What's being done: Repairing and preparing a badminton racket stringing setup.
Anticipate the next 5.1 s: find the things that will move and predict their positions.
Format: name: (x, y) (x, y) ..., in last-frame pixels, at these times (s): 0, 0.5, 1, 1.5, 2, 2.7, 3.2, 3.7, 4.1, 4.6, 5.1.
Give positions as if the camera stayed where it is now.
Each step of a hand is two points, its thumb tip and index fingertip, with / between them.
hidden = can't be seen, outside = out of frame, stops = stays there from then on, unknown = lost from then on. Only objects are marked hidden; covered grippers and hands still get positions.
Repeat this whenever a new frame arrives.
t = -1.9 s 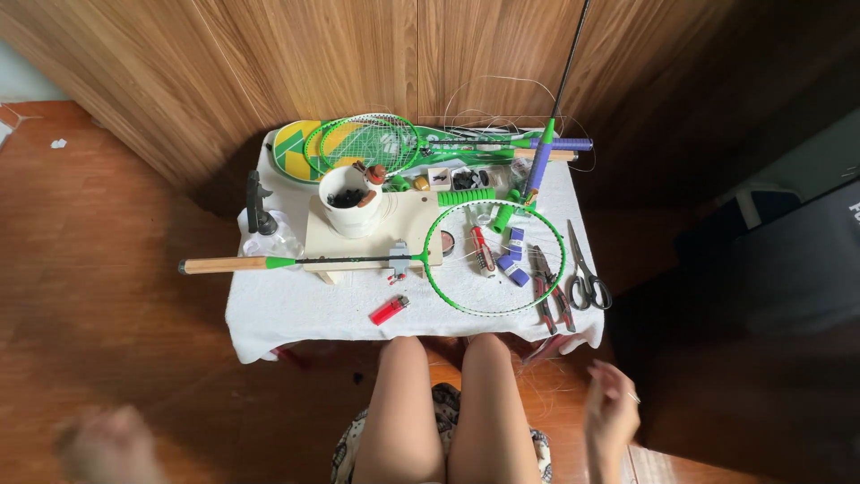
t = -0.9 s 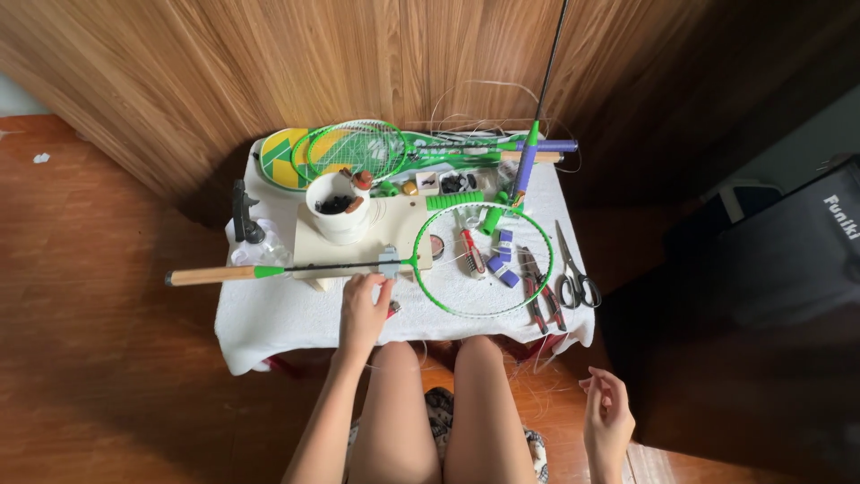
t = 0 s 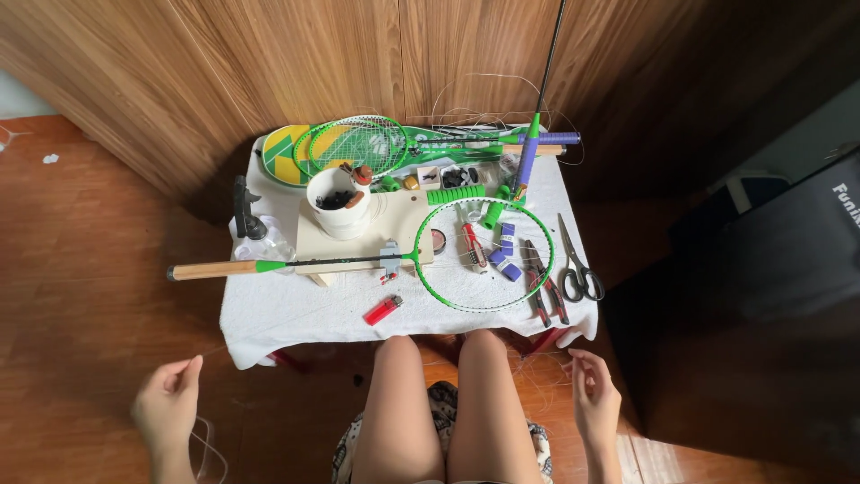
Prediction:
thin white racket string: (403, 276) (365, 354) (364, 351) (360, 352) (362, 349) (451, 260) (335, 295) (319, 304) (324, 307) (448, 257) (448, 257)
left hand: (205, 359)/(199, 362) (290, 329)/(281, 323) (285, 356)/(280, 355) (289, 357)/(285, 357) (293, 352)/(285, 343) (390, 278)/(389, 279) (191, 371)/(186, 380) (104, 397)/(108, 413) (123, 399)/(121, 414) (301, 342)/(311, 327) (407, 273)/(406, 274)
right hand: (577, 365)/(574, 352) (536, 311)/(552, 285) (539, 325)/(544, 298) (535, 322)/(543, 299) (531, 327)/(534, 300) (575, 347)/(590, 325) (534, 289)/(540, 281) (531, 270)/(527, 279) (531, 272)/(527, 277) (516, 263)/(530, 239) (457, 273)/(465, 243)

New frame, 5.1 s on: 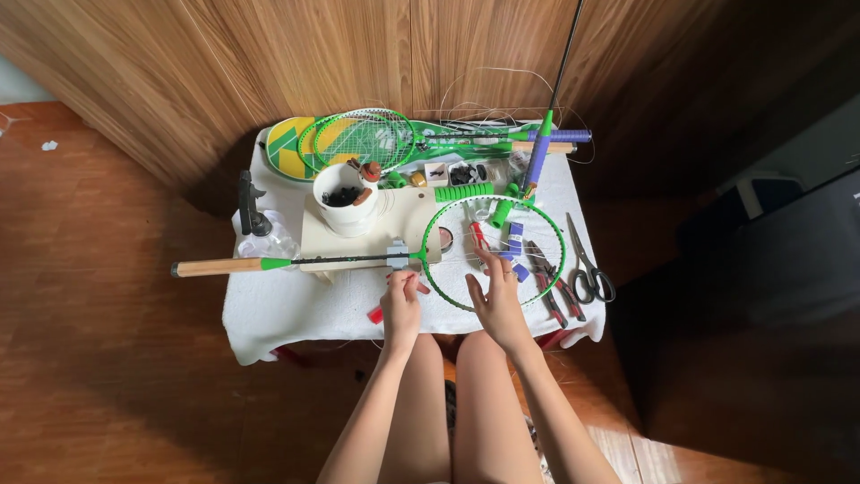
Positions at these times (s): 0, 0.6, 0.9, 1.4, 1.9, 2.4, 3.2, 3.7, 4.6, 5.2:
thin white racket string: (457, 262) (457, 258) (456, 258) (455, 258) (455, 258) (456, 258) (431, 264) (520, 262) (564, 260) (564, 261)
left hand: (414, 277)/(413, 278) (414, 278)/(412, 277) (414, 279)/(412, 277) (413, 277)/(412, 277) (415, 276)/(413, 278) (414, 277)/(412, 278) (424, 273)/(417, 255) (490, 270)/(488, 254) (548, 258)/(552, 256) (551, 257)/(553, 252)
right hand: (467, 280)/(475, 249) (466, 278)/(475, 249) (466, 279)/(474, 252) (466, 279)/(474, 253) (466, 279)/(473, 256) (467, 278)/(473, 256) (435, 268)/(436, 267) (560, 263)/(560, 261) (580, 263)/(579, 259) (579, 265)/(575, 261)

